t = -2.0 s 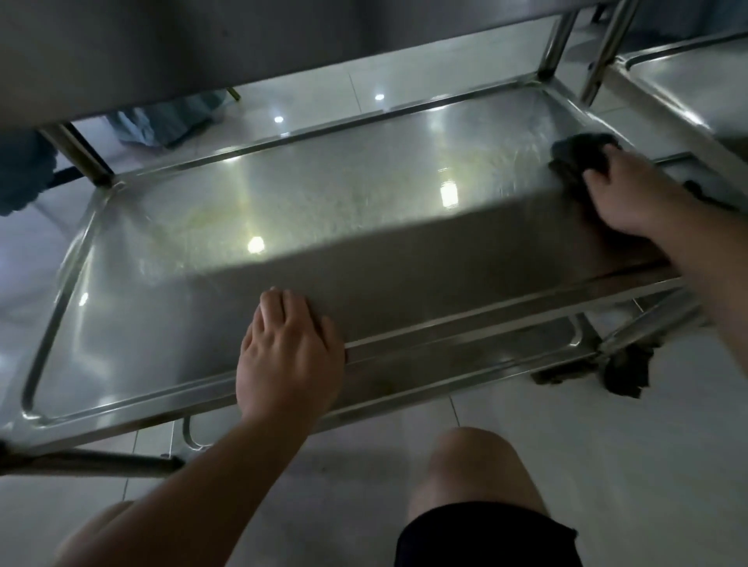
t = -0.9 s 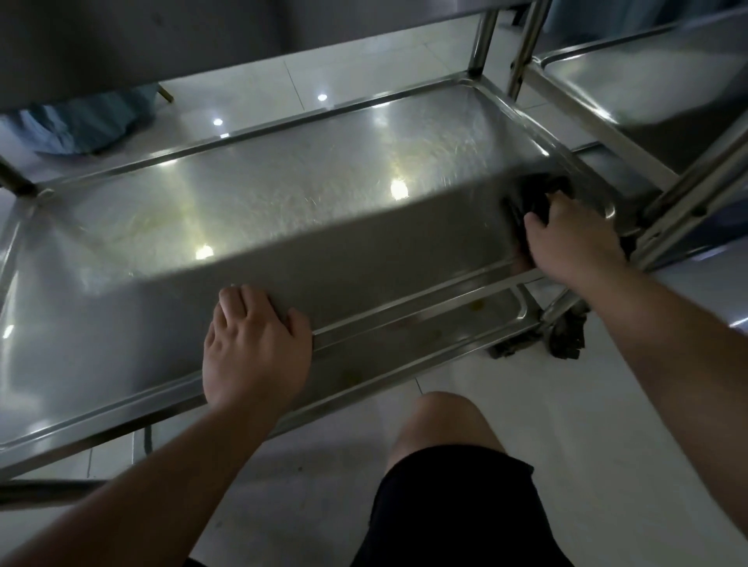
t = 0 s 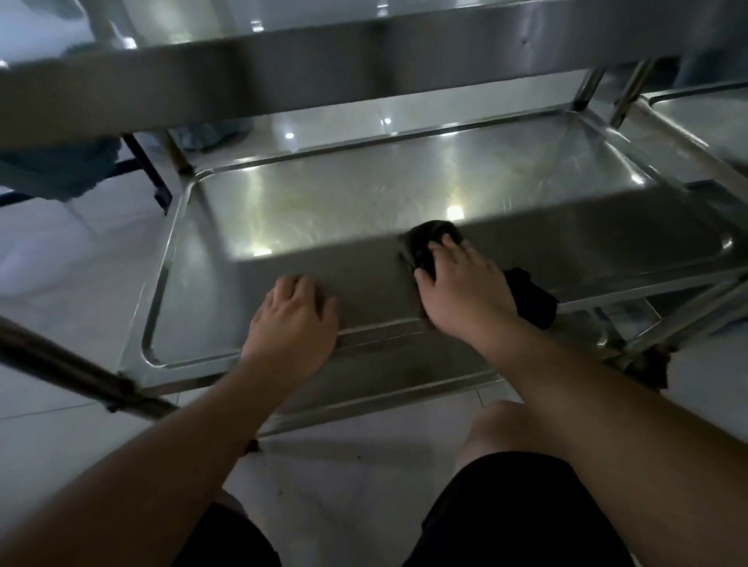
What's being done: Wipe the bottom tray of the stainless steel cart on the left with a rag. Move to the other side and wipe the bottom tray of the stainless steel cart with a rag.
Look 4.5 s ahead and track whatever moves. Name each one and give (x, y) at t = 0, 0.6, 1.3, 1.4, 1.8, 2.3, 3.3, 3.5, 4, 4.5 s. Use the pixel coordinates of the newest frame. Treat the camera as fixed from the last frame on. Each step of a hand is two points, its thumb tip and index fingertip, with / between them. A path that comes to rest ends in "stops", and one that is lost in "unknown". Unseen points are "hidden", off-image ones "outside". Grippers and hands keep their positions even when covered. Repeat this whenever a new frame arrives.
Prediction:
dark cleaning rag: (441, 248) (497, 217) (222, 289) (281, 280) (358, 273) (255, 328) hidden hidden hidden hidden
left hand: (334, 298)/(325, 294) (199, 317)/(161, 301) (197, 315)/(154, 295) (198, 315)/(155, 297) (199, 324)/(159, 296) (205, 326)/(163, 292) unknown
right hand: (418, 267)/(432, 241) (489, 231)/(505, 223) (224, 308)/(223, 279) (273, 304)/(276, 275) (345, 296)/(360, 270) (261, 365)/(256, 329) unknown

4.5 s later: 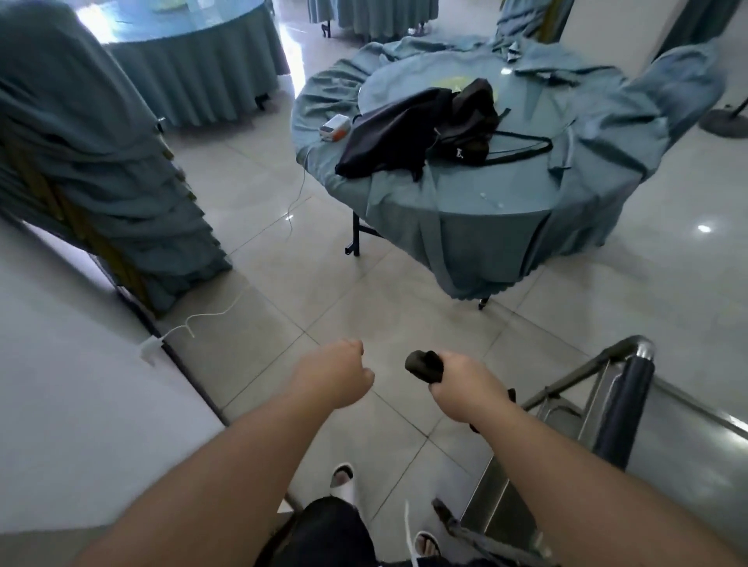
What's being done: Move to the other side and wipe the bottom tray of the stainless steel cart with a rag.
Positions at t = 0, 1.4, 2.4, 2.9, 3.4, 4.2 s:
dark cleaning rag: (427, 367) (677, 231) outside outside outside outside
left hand: (365, 367)/(356, 350) (628, 199)/(626, 201) outside outside outside outside
right hand: (439, 380)/(433, 371) (669, 237)/(670, 240) outside outside outside outside

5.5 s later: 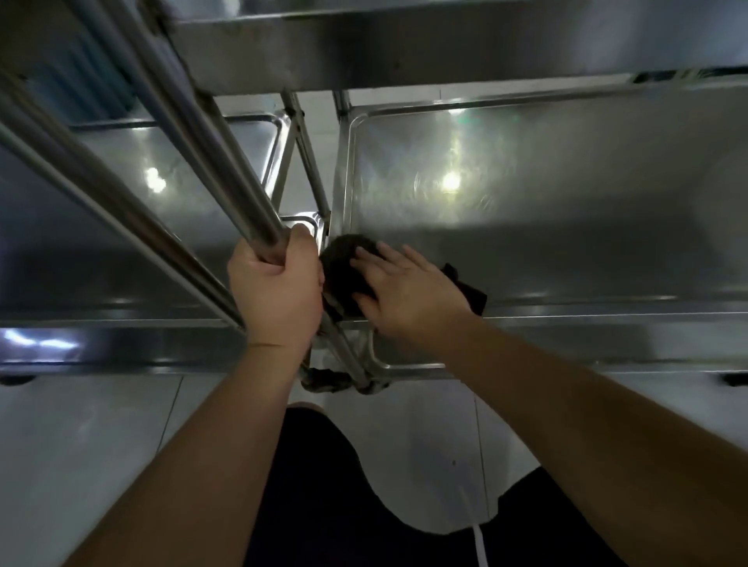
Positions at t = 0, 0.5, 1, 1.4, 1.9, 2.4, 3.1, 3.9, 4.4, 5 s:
dark cleaning rag: (353, 269) (546, 182) (445, 224) (430, 148) (350, 270) (437, 268) (715, 243) outside (687, 231) outside
left hand: (299, 233)/(304, 256) (299, 234)/(298, 266) (302, 238)/(306, 270) (300, 239)/(304, 269) (299, 227)/(296, 258) (313, 244)/(302, 253) (545, 270)/(534, 250) (565, 262)/(543, 238) (569, 272)/(546, 243) (554, 277)/(541, 245)
right hand: (357, 288)/(352, 254) (530, 200)/(543, 180) (449, 243)/(446, 214) (421, 160)/(431, 150) (354, 293)/(340, 264) (439, 289)/(429, 254) (719, 254)/(712, 227) outside (699, 253)/(683, 216) outside

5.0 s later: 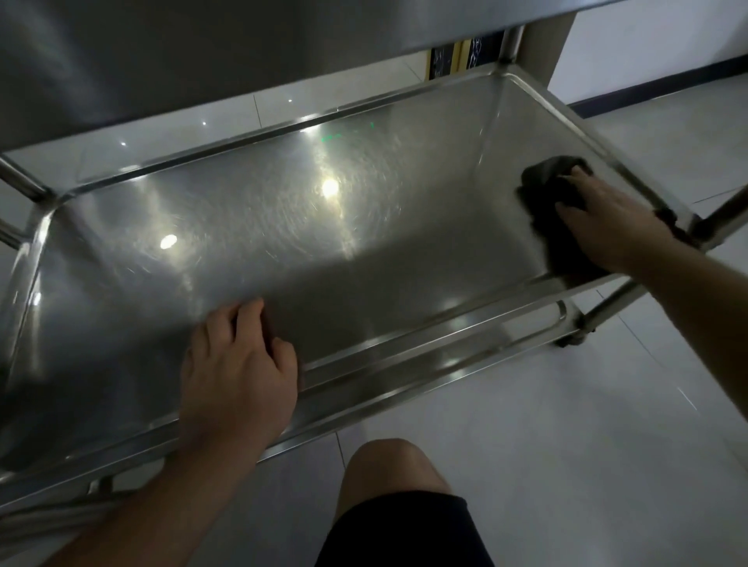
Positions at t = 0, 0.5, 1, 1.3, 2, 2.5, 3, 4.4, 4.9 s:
dark cleaning rag: (559, 192) (610, 160) (367, 259) (619, 176) (342, 183) (487, 162) (315, 259) (372, 318) (334, 447)
left hand: (271, 347)/(254, 312) (275, 344)/(255, 311) (274, 344)/(257, 311) (274, 345)/(255, 312) (277, 343)/(258, 310) (278, 342)/(259, 309) (281, 341)/(262, 320) (277, 335)/(256, 304) (256, 367)/(252, 326)
right hand: (558, 207)/(557, 184) (609, 177)/(637, 158) (382, 284)/(363, 249) (614, 201)/(629, 185) (338, 205)/(345, 186) (480, 182)/(498, 159) (319, 284)/(312, 245) (358, 357)/(366, 293) (333, 456)/(311, 417)

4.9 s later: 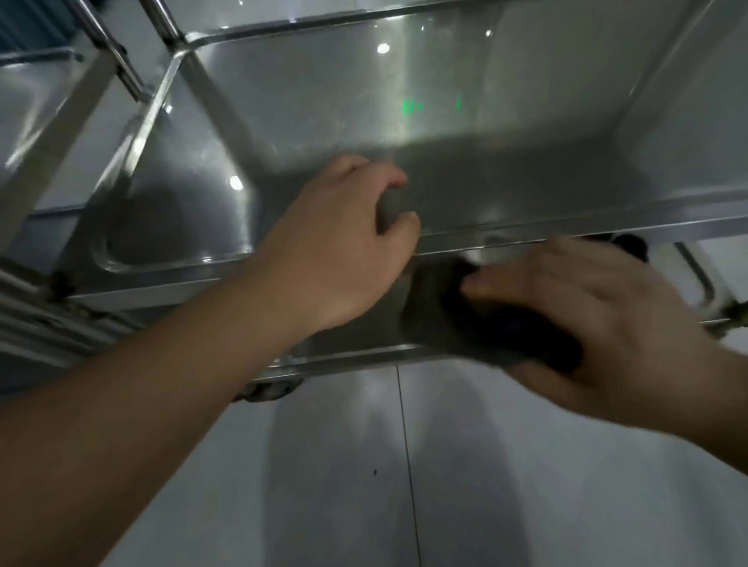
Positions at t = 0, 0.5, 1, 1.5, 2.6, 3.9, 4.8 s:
dark cleaning rag: (497, 318) (372, 357) (290, 311) (246, 339) (276, 289) (251, 280) (384, 322)
left hand: (408, 209)/(404, 169) (245, 393)/(264, 372) (230, 417)/(214, 414) (218, 338)/(215, 343) (213, 345)/(201, 357) (214, 347)/(205, 358) (331, 406)/(326, 392)
right hand: (492, 331)/(472, 277) (365, 376)/(360, 359) (287, 325)/(293, 311) (232, 356)/(231, 323) (273, 301)/(275, 277) (238, 296)/(242, 274) (382, 339)/(371, 315)

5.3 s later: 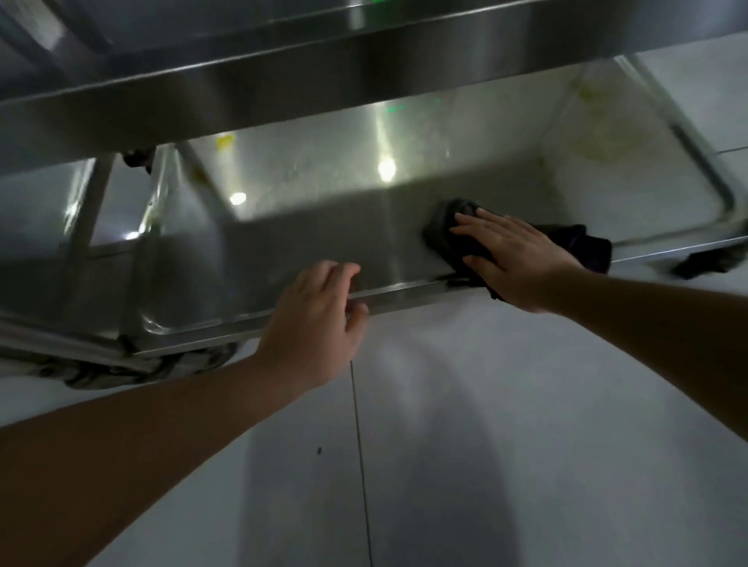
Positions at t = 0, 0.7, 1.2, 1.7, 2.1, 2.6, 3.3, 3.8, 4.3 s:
dark cleaning rag: (467, 236) (690, 169) (645, 168) (445, 179) (648, 133) (389, 176) (246, 198) (480, 156) (184, 237)
left hand: (354, 309)/(347, 274) (368, 273)/(337, 243) (363, 277)/(334, 245) (362, 279)/(338, 245) (362, 280)/(338, 245) (362, 270)/(337, 234) (213, 298)/(185, 268) (216, 298)/(185, 265) (211, 294)/(184, 266)
right hand: (466, 254)/(454, 222) (668, 176)/(693, 162) (635, 176)/(647, 158) (436, 200)/(428, 173) (623, 144)/(649, 130) (380, 191)/(381, 164) (223, 219)/(237, 189) (458, 168)/(493, 155) (179, 255)/(172, 233)

